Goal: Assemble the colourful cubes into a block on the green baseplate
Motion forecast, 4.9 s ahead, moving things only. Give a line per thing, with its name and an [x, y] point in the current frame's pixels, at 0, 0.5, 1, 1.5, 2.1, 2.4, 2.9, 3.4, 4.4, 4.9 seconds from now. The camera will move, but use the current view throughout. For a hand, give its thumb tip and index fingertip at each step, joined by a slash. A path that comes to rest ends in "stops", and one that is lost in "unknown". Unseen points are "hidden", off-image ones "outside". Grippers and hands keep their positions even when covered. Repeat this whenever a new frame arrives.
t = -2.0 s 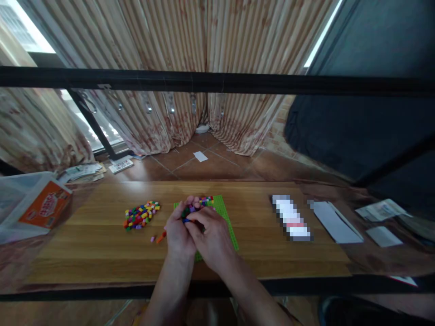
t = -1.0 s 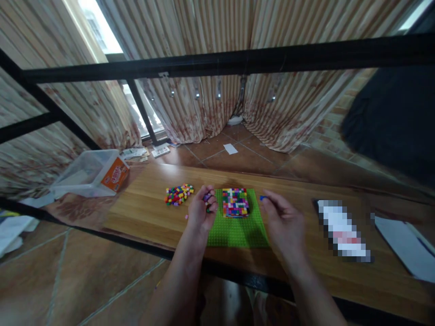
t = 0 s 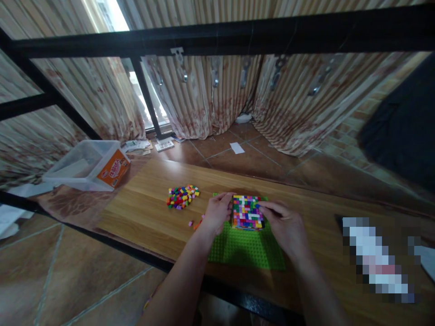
handful of colourful cubes: hidden hidden hidden hidden [233, 210] [242, 216] [241, 216] [241, 219] [187, 201] [192, 202]
light purple cube: hidden hidden hidden hidden [238, 203] [248, 212] [247, 214] [250, 218] [279, 208] [259, 212]
left hand: [236, 192]/[237, 197] [236, 194]/[236, 199] [236, 194]/[236, 199] [238, 195]/[239, 199] [229, 194]/[236, 189] [239, 198]/[250, 192] [237, 197]/[249, 193] [231, 194]/[251, 195] [182, 188]/[188, 184] [187, 189]/[193, 186]
right hand: [260, 207]/[256, 205] [259, 206]/[262, 198] [259, 205]/[261, 199] [263, 199]/[255, 198] [266, 209]/[260, 204] [251, 219]/[243, 207] [249, 215]/[244, 215] [249, 220]/[242, 213] [276, 211]/[277, 203] [260, 215]/[257, 208]

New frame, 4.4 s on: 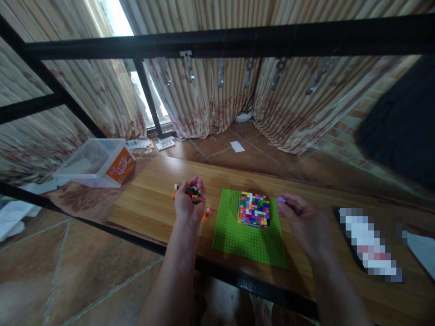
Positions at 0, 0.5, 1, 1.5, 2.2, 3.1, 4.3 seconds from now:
handful of colourful cubes: [194, 195] [199, 195] [199, 195] [209, 197] [238, 204] [252, 215] [237, 205]
light purple cube: [280, 199] [262, 204] [262, 206] hidden hidden hidden hidden
red cube: hidden hidden hidden hidden [235, 203] [256, 202] [276, 208]
left hand: [188, 183]/[195, 178] [193, 183]/[199, 180] [194, 183]/[201, 180] [204, 183]/[212, 181] [225, 183]/[245, 182] [256, 195]/[259, 207] [238, 184]/[245, 197]
right hand: [278, 202]/[278, 196] [263, 207]/[259, 200] [267, 202]/[268, 192] [262, 198]/[260, 193] [280, 196]/[276, 187] [262, 204]/[261, 202] [276, 208]/[274, 208]

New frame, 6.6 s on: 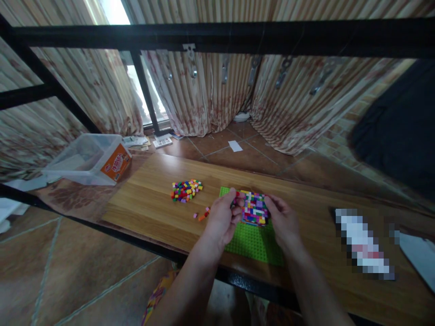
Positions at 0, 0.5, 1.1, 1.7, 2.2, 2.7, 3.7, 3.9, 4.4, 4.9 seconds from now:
handful of colourful cubes: [235, 204] [234, 205] [237, 211] [243, 214] [236, 209] [225, 202] [227, 206] [229, 205] [230, 206] [232, 208]
small dark cube: hidden hidden hidden [247, 207] [257, 200] [251, 203] hidden hidden hidden hidden
left hand: [237, 186]/[243, 198] [235, 185]/[242, 197] [243, 190]/[250, 204] [252, 193]/[250, 211] [241, 190]/[249, 204] [226, 188]/[236, 195] [213, 184]/[233, 186] [212, 182]/[235, 183] [209, 181]/[235, 180] [212, 181]/[239, 182]
right hand: [264, 196]/[263, 196] [258, 198]/[260, 195] [264, 199]/[262, 189] [250, 205]/[244, 203] [260, 202]/[256, 198] [253, 202]/[253, 201] [259, 197]/[260, 192] [241, 213]/[234, 210] [241, 213]/[235, 210] [240, 210]/[236, 207]

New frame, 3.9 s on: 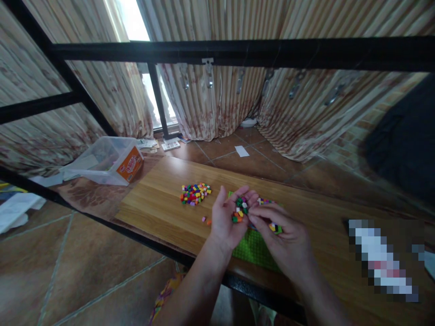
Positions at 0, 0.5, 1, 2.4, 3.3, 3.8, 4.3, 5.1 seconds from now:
handful of colourful cubes: [240, 210] [241, 210] [244, 213] [233, 213] [233, 211] [241, 216] [246, 220] hidden
white cube: [245, 206] [246, 206] [248, 209] [262, 210] [263, 211] hidden hidden hidden
magenta cube: hidden [246, 198] [251, 199] hidden hidden [250, 204] [258, 207] [262, 211]
left hand: [224, 186]/[247, 188] [221, 185]/[247, 185] [223, 185]/[251, 187] [231, 196]/[239, 197] [227, 192]/[240, 195] [229, 189]/[251, 194] [237, 192]/[257, 200] [264, 212]/[268, 215]
right hand: [253, 218]/[246, 215] [253, 218]/[247, 215] [252, 216]/[247, 212] [264, 211]/[259, 211] [266, 209]/[264, 212] [260, 210]/[253, 203] [263, 209]/[256, 205] [267, 210]/[259, 208]

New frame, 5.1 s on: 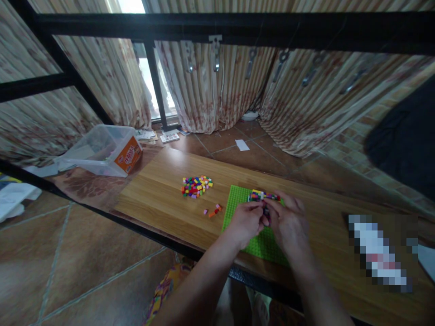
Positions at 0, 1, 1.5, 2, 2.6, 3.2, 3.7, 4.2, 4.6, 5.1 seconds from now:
green cube: hidden hidden [249, 206] [248, 202] [258, 198] hidden hidden hidden hidden hidden
green cube: hidden hidden hidden hidden hidden hidden hidden hidden [249, 205] [277, 196]
left hand: [267, 206]/[271, 209] [262, 208]/[276, 208] [236, 187]/[251, 189] [234, 182]/[257, 188] [252, 199]/[256, 199] [259, 204]/[266, 202] [261, 205]/[269, 204] [248, 186]/[259, 198] [243, 179]/[261, 194] [241, 183]/[248, 194]
right hand: [269, 204]/[261, 201] [268, 199]/[269, 193] [276, 200]/[269, 195] [255, 209]/[250, 203] [264, 201]/[260, 198] [265, 199]/[266, 193] [266, 198]/[266, 192] [271, 197]/[270, 189] [254, 208]/[245, 205] [279, 197]/[276, 195]

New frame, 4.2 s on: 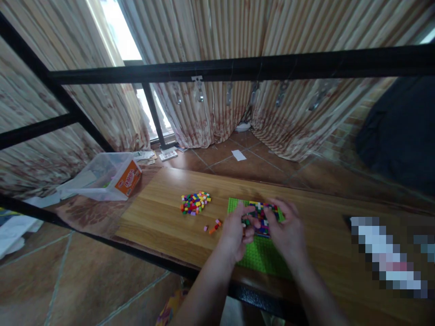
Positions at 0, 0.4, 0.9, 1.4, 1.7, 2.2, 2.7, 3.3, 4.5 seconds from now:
green cube: hidden [247, 219] [274, 206] [258, 210] hidden hidden hidden hidden hidden
dark green cube: hidden hidden hidden hidden hidden hidden hidden [244, 220] [258, 213]
left hand: [243, 199]/[256, 209] [238, 194]/[257, 206] [237, 197]/[246, 206] [247, 204]/[257, 212] [251, 206]/[261, 217] [253, 206]/[261, 221] [255, 207]/[260, 222] [236, 193]/[258, 205] [263, 213]/[258, 221]
right hand: [268, 207]/[266, 200] [251, 221]/[243, 219] [275, 207]/[273, 205] [261, 211]/[258, 211] [260, 210]/[258, 209] [263, 207]/[262, 203] [261, 208]/[261, 201] [249, 223]/[240, 219] [262, 215]/[256, 212]

